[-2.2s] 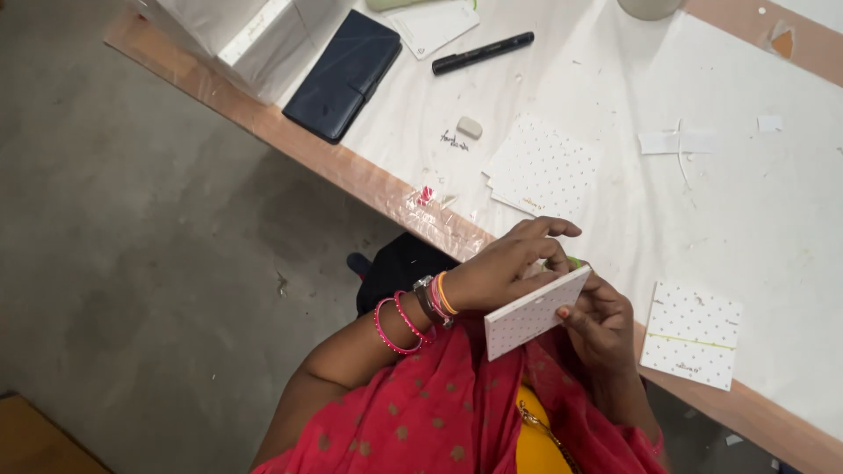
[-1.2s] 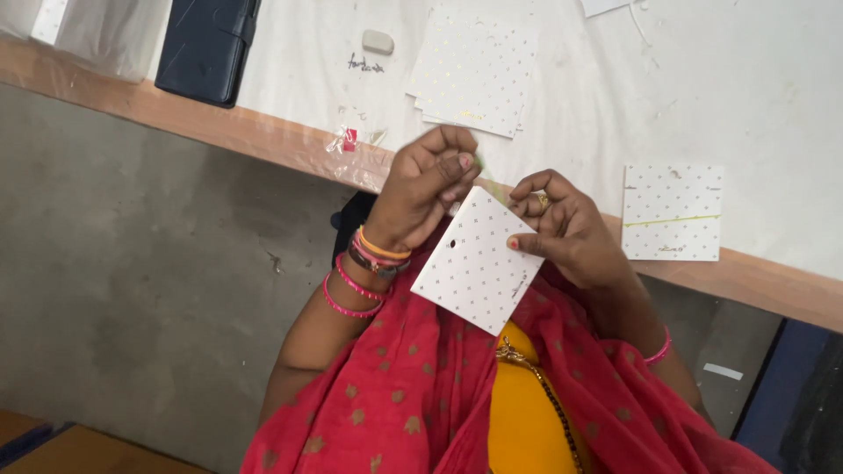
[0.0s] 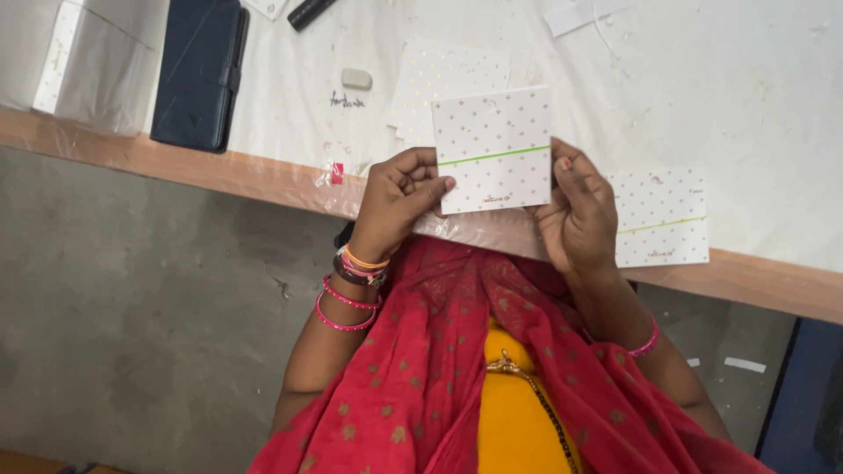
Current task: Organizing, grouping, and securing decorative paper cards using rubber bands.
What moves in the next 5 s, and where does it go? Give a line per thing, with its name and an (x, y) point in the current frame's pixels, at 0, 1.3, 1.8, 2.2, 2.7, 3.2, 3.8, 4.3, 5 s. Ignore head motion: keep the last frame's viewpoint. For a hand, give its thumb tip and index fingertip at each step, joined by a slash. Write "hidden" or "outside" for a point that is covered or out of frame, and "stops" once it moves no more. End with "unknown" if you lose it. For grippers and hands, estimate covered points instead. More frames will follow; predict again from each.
dotted card bundle with green band: (493, 150) hidden (565, 141) (517, 198) (507, 228) (498, 234) (494, 234) (493, 235) (499, 229)
right hand: (564, 162)/(545, 139) (519, 166)/(517, 162) (567, 164)/(579, 98) (511, 211)/(513, 133) (502, 229)/(490, 165) (503, 224)/(476, 185) (497, 229)/(473, 179) (495, 226)/(471, 182) (511, 218)/(477, 182)

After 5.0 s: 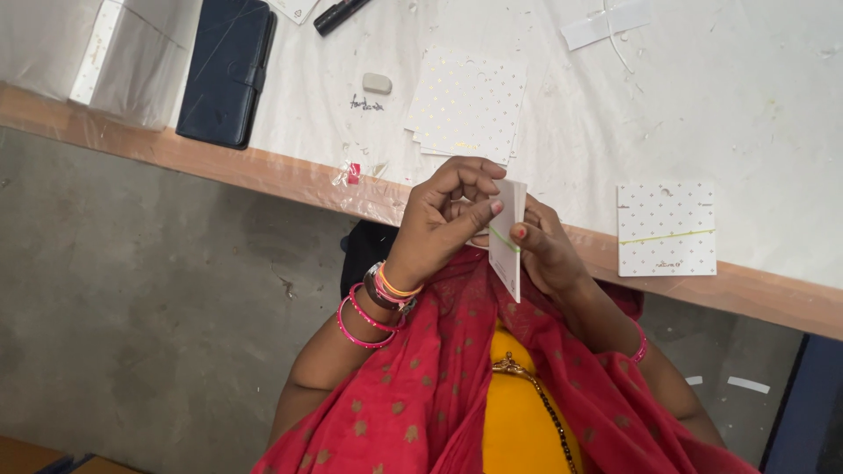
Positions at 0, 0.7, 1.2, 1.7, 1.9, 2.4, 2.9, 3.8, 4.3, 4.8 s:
dotted card bundle with green band: (507, 240) (502, 244) (497, 245) (492, 246) (491, 244) (487, 244) stops
left hand: (493, 205)/(492, 192) (505, 222)/(505, 179) (495, 221)/(493, 183) (479, 220)/(483, 187) (480, 217)/(481, 183) (479, 212)/(471, 182) (476, 208)/(475, 184) (472, 212)/(472, 186) (474, 213)/(475, 187) (476, 216)/(480, 187)
right hand: (519, 229)/(487, 193) (518, 230)/(479, 207) (504, 233)/(473, 202) (492, 234)/(467, 200) (492, 230)/(467, 198) (485, 230)/(464, 194) (483, 230)/(467, 190) (477, 233)/(465, 193) stops

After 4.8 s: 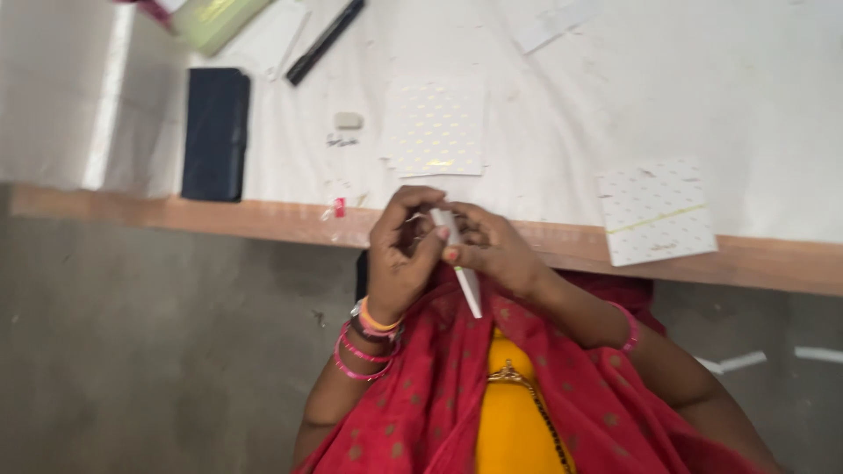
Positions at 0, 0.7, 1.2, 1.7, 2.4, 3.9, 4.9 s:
dotted card bundle with green band: (458, 261) (479, 212) (558, 186) (619, 225) (635, 241) (458, 157) (604, 39)
left hand: (443, 231)/(440, 203) (442, 221)/(418, 172) (488, 205)/(475, 160) (548, 231)/(545, 186) (575, 243)/(577, 202) (438, 199)/(419, 150) (408, 193)/(397, 167)
right hand: (449, 251)/(438, 209) (534, 185)/(530, 159) (436, 272)/(417, 267) (466, 255)/(447, 250) (516, 274)/(495, 267) (539, 230)/(510, 227) (659, 215)/(678, 117)

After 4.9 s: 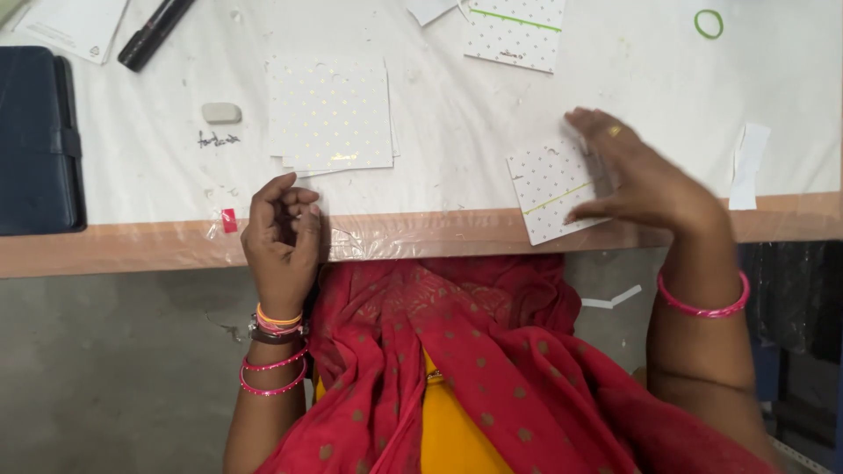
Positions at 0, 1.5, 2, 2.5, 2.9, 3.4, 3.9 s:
stack of loose dotted cards: (331, 115) (288, 159) (287, 150) (277, 257) (283, 278) (292, 271) (323, 250)
left hand: (311, 207)/(292, 177) (308, 127)/(240, 83) (304, 130)/(256, 94) (323, 215)/(250, 117) (343, 235)/(276, 161) (250, 192)/(216, 170) (12, 213)/outside
right hand: (571, 202)/(581, 104) (364, 153)/(369, 75) (367, 154)/(377, 60) (385, 161)/(366, 141) (416, 152)/(372, 144) (378, 183)/(363, 167) (396, 177)/(383, 151)

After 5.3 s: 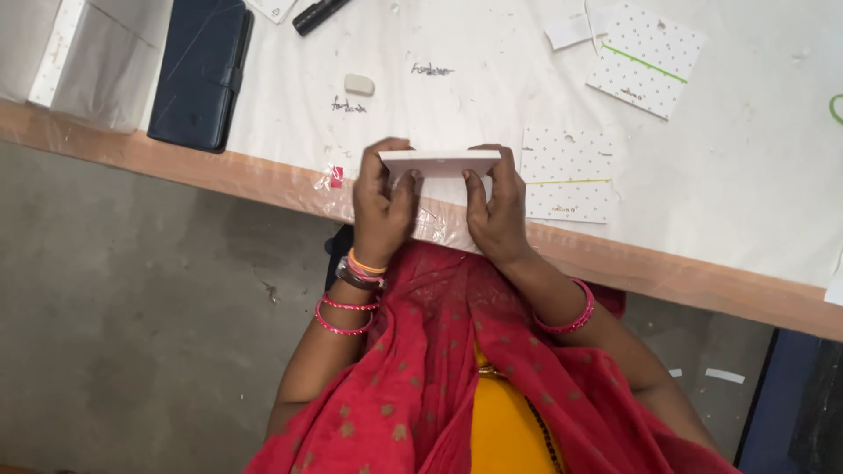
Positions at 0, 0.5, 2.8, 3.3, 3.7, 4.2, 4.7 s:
stack of loose dotted cards: (440, 163) (547, 251) (491, 204) (527, 195) (545, 204) (518, 180) (531, 170)
green rubber band: (836, 108) (836, 108) hidden (596, 202) (586, 207) (642, 130) (638, 222)
left hand: (414, 175)/(408, 153) (480, 272)/(488, 246) (470, 201)/(476, 181) (466, 200)/(470, 181) (471, 208)/(478, 186) (438, 179)/(443, 163) (455, 173)/(462, 158)
right hand: (474, 171)/(477, 154) (531, 286)/(540, 243) unknown

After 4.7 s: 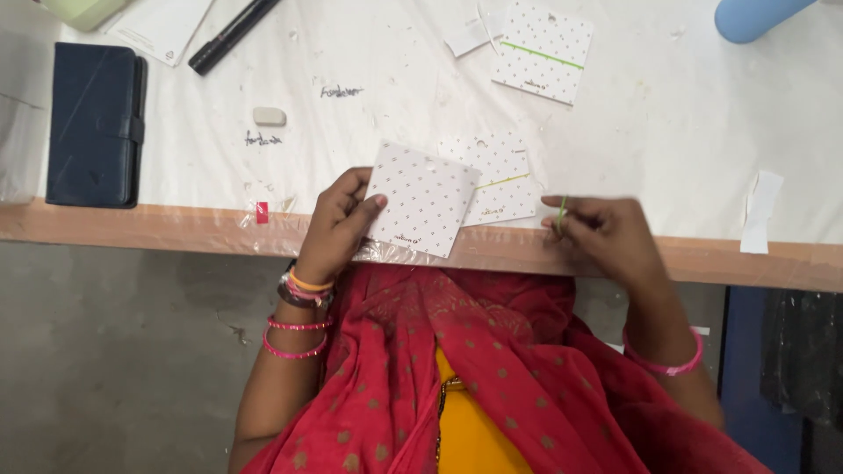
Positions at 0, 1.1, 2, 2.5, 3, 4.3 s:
stack of loose dotted cards: (419, 200) (385, 145) (353, 99) stops
dotted card bundle with yellow band: (498, 176) (498, 176) (498, 176) (496, 174) (365, 147) (477, 146)
green rubber band: (561, 215) (548, 210) (548, 162) (548, 171) (472, 169) hidden
left hand: (380, 194)/(386, 177) (349, 160)/(347, 141) (451, 226)/(439, 132) (468, 227)/(481, 131) (330, 165)/(312, 144) (441, 118)/(435, 80)
right hand: (559, 216)/(549, 200) (534, 211)/(543, 192) (520, 192)/(531, 167) (544, 183)/(532, 174) (469, 190)/(468, 176) (548, 131)/(477, 112)

